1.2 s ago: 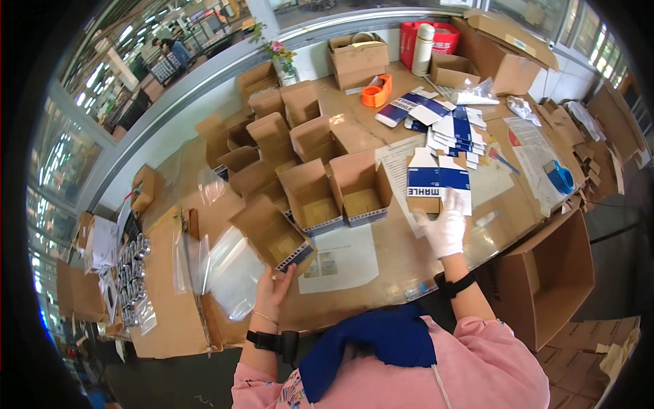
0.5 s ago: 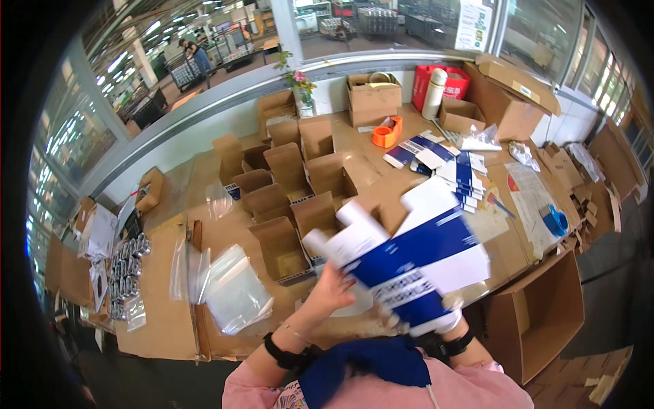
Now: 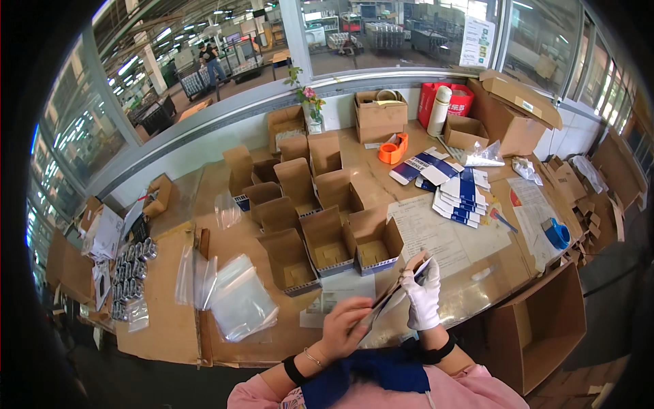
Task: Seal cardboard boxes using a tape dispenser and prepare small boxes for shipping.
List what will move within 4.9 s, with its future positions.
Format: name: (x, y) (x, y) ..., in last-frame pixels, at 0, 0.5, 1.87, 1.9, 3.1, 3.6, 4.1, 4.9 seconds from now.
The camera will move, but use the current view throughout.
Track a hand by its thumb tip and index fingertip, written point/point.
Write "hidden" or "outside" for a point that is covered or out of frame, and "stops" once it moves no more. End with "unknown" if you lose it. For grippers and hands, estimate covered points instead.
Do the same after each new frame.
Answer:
small blue and white carton: (398, 289) (369, 310) (338, 304) (334, 302) (364, 182) (373, 178) stops
small blue and white carton: (463, 189) (463, 189) (463, 189) (463, 189) (463, 189) (454, 183) (455, 183) (393, 292)
left hand: (369, 323)/(369, 311) (348, 313)/(328, 274) (342, 333)/(300, 275) (333, 321)/(286, 270) (306, 311)/(312, 302) (302, 314)/(306, 309) (329, 294)/(335, 285) (381, 303)/(381, 285)
right hand: (402, 275)/(421, 250) (391, 306)/(388, 271) (387, 290)/(384, 278) (396, 284)/(391, 273) (380, 177)/(378, 173) (431, 187)/(438, 171) (486, 207)/(484, 193) (412, 258)/(425, 247)

